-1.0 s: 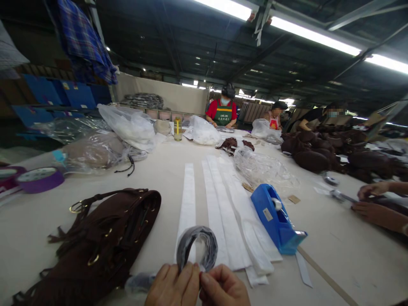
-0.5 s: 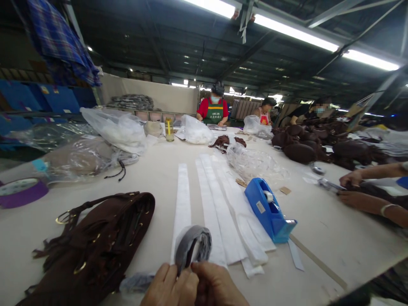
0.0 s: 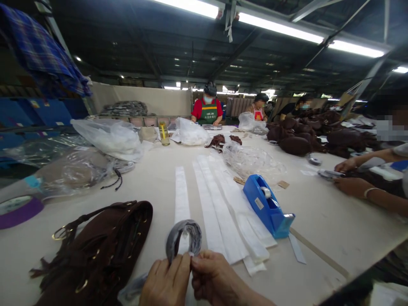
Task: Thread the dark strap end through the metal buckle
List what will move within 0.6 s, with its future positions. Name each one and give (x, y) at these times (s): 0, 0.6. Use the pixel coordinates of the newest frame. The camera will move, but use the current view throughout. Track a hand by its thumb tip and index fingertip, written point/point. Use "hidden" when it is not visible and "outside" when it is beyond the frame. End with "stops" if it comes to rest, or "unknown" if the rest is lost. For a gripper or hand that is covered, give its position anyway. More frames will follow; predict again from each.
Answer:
left hand: (183, 271)/(189, 261) (181, 258)/(182, 254)
right hand: (189, 256)/(196, 267) (183, 252)/(184, 255)

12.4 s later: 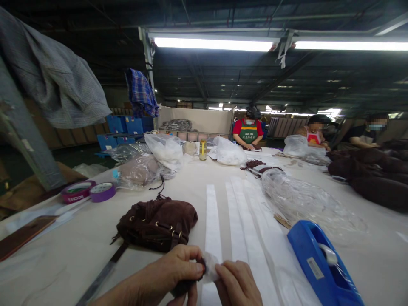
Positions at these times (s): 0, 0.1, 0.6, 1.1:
dark strap with metal buckle: (199, 269) (200, 269) (195, 277) (197, 280)
small translucent wrapping piece: (211, 267) (210, 267) (206, 270) (207, 282)
left hand: (209, 269)/(211, 274) (210, 270)/(209, 273) (201, 278)/(205, 273) (202, 283)/(208, 277)
right hand: (220, 272)/(215, 269) (219, 272)/(213, 266) (212, 281)/(204, 274) (208, 293)/(208, 263)

